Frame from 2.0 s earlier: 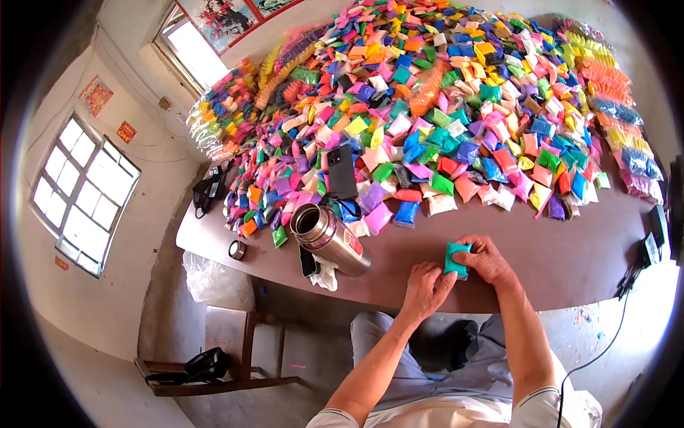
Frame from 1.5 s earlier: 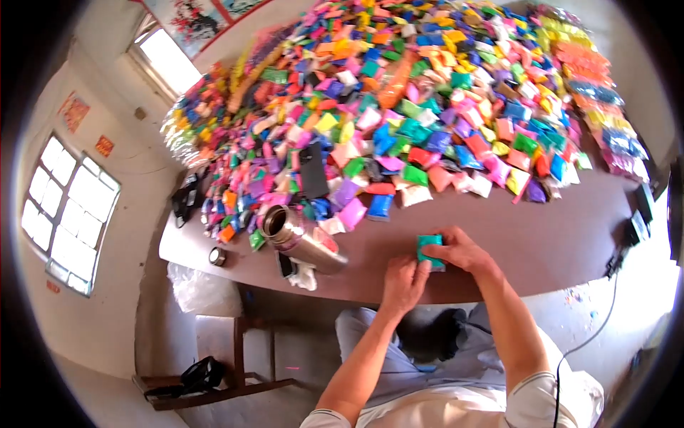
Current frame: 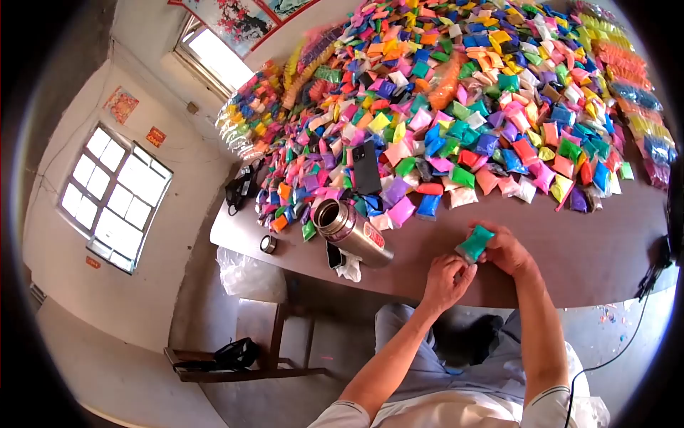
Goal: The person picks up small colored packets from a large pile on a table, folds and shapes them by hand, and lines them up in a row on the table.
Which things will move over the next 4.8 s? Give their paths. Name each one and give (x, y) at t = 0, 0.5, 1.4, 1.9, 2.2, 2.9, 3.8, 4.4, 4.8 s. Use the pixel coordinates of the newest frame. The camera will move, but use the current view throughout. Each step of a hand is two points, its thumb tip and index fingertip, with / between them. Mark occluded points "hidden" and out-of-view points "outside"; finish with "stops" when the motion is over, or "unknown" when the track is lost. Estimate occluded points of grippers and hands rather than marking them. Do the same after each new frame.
teal clay packet: (474, 243) (483, 245) (476, 251) (473, 251) (474, 251) (477, 262) (472, 259) (471, 258) (468, 254)
left hand: (473, 267)/(467, 269) (476, 266)/(467, 269) (470, 266)/(461, 266) (468, 266)/(460, 267) (468, 266)/(461, 266) (461, 256)/(458, 262) (466, 268)/(463, 272) (461, 268)/(462, 278) (459, 266)/(462, 274)
right hand: (488, 244)/(471, 226) (484, 238)/(487, 241) (484, 239)/(487, 243) (480, 238)/(483, 243) (481, 238)/(484, 243) (470, 258)/(476, 251) (464, 253)/(469, 252) (470, 257)/(473, 263) (461, 259)/(466, 267)

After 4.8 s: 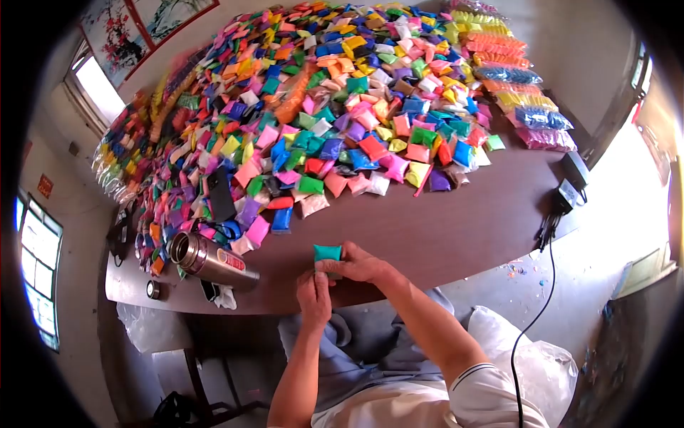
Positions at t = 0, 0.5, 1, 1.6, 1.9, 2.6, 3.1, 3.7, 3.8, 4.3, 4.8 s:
right hand: (318, 264)/(328, 271) (321, 253)/(326, 267) (328, 248)/(327, 246) (327, 256)/(325, 258) (336, 240)/(319, 246) (325, 260)/(326, 256) (324, 267)/(326, 262) (326, 256)/(322, 255) (325, 258)/(323, 254) (324, 263)/(321, 255) (335, 250)/(324, 236)

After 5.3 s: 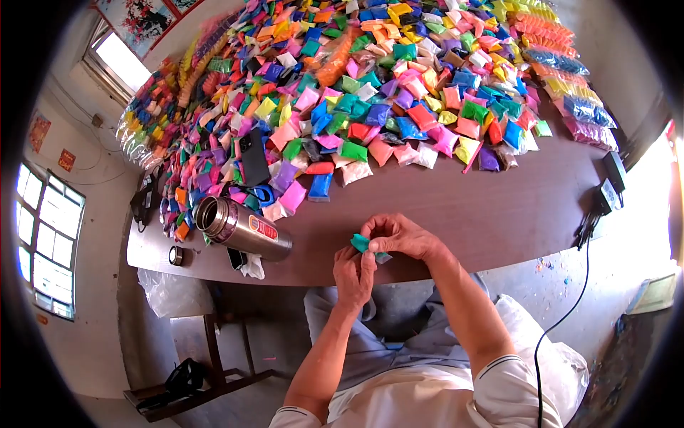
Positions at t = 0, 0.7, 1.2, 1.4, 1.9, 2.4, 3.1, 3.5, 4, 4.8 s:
teal clay packet: (367, 246) (369, 238) (370, 222) (351, 221) (332, 223) stops
teal clay packet: (509, 108) (509, 108) (509, 108) (509, 108) (509, 108) (509, 108) (509, 108) (506, 103) (509, 99) (381, 258)
left hand: (370, 253)/(372, 266) (370, 253)/(372, 264) (378, 254)/(373, 259) (380, 259)/(375, 263) (381, 265)/(376, 267) (383, 267)/(378, 269) (383, 266)/(376, 270) (382, 267)/(375, 273) (382, 266)/(375, 274) (386, 271)/(376, 275)
right hand: (367, 246)/(367, 243) (372, 240)/(363, 230) (369, 220)/(366, 213) (352, 220)/(351, 207) (334, 218)/(333, 202) (330, 215)/(329, 207) (369, 150)/(370, 143) (497, 105)/(510, 98) (516, 110)/(517, 109) (392, 263)/(384, 253)

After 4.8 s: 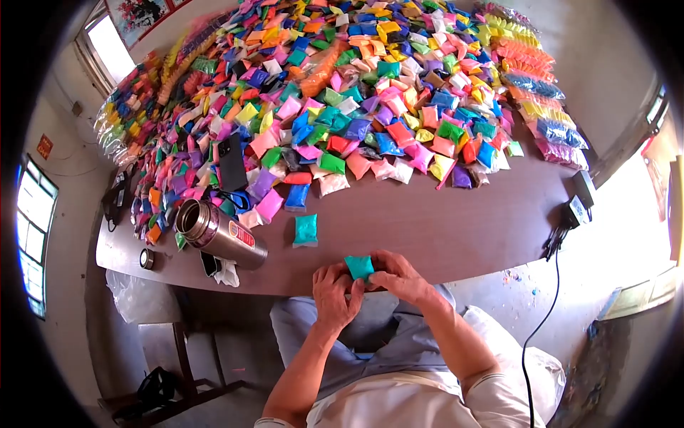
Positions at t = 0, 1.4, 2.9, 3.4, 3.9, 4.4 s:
teal clay packet: (359, 267) (364, 271) (361, 274) (366, 265) (330, 225) (329, 227)
right hand: (370, 273)/(361, 263) (366, 273)/(358, 269) (362, 279)/(360, 275) (364, 263)/(360, 261) (328, 223)/(342, 209) (337, 225)/(339, 213)

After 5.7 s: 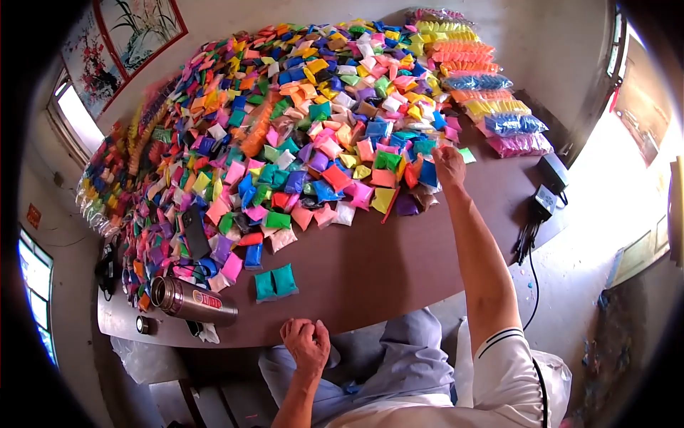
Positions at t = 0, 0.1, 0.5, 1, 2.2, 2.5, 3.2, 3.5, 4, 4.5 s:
teal clay packet: (424, 147) (423, 147) (434, 139) (330, 299) (310, 332) (301, 325) (303, 329) stops
right hand: (432, 148)/(440, 153) (429, 147)/(438, 153) (437, 149)/(437, 151) (349, 286)/(343, 283) (323, 330)/(314, 320) (315, 323)/(312, 309) (315, 326)/(317, 325) (313, 322)/(314, 326) stops

